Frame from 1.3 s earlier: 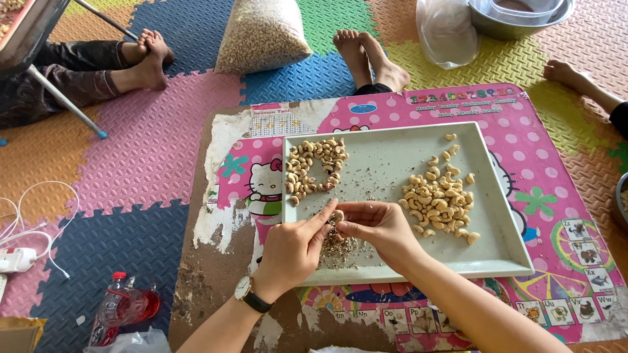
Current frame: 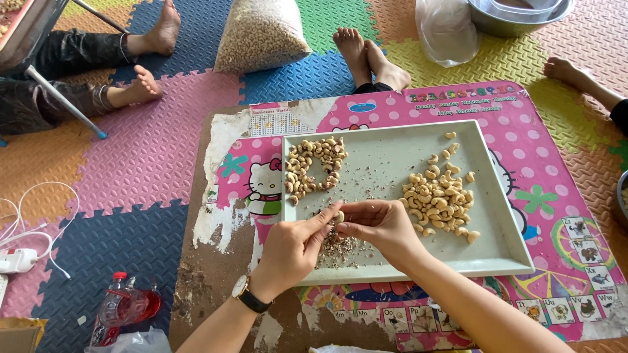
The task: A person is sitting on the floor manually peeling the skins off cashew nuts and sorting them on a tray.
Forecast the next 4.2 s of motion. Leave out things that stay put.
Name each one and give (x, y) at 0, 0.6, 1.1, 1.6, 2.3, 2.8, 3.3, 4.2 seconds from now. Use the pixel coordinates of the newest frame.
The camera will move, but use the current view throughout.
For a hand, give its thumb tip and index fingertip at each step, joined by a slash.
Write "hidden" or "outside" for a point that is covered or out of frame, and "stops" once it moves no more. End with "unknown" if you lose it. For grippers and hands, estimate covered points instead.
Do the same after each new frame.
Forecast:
left hand: (324, 230)/(341, 201) (316, 231)/(341, 202) (320, 230)/(339, 198) (317, 233)/(340, 200) (324, 227)/(333, 193) (330, 232)/(338, 196) (324, 231)/(338, 195) (327, 230)/(329, 211)
right hand: (343, 230)/(339, 211) (346, 226)/(341, 212) (343, 233)/(339, 212) (344, 234)/(341, 212) (350, 218)/(342, 207) stops

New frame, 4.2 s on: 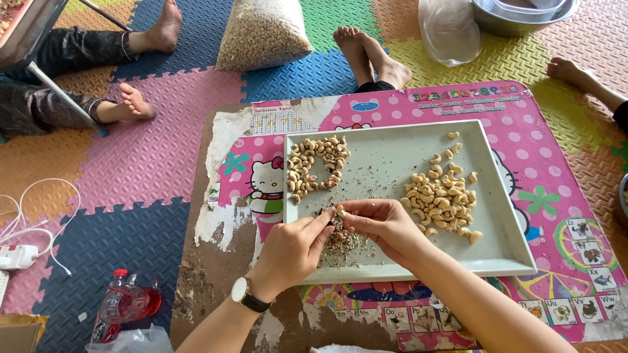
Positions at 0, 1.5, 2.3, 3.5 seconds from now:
small peeling knife: hidden (304, 226) (333, 222) (307, 234)
left hand: (328, 229)/(331, 210) (326, 226)/(329, 221) (325, 225)/(336, 193) (332, 233)/(327, 225)

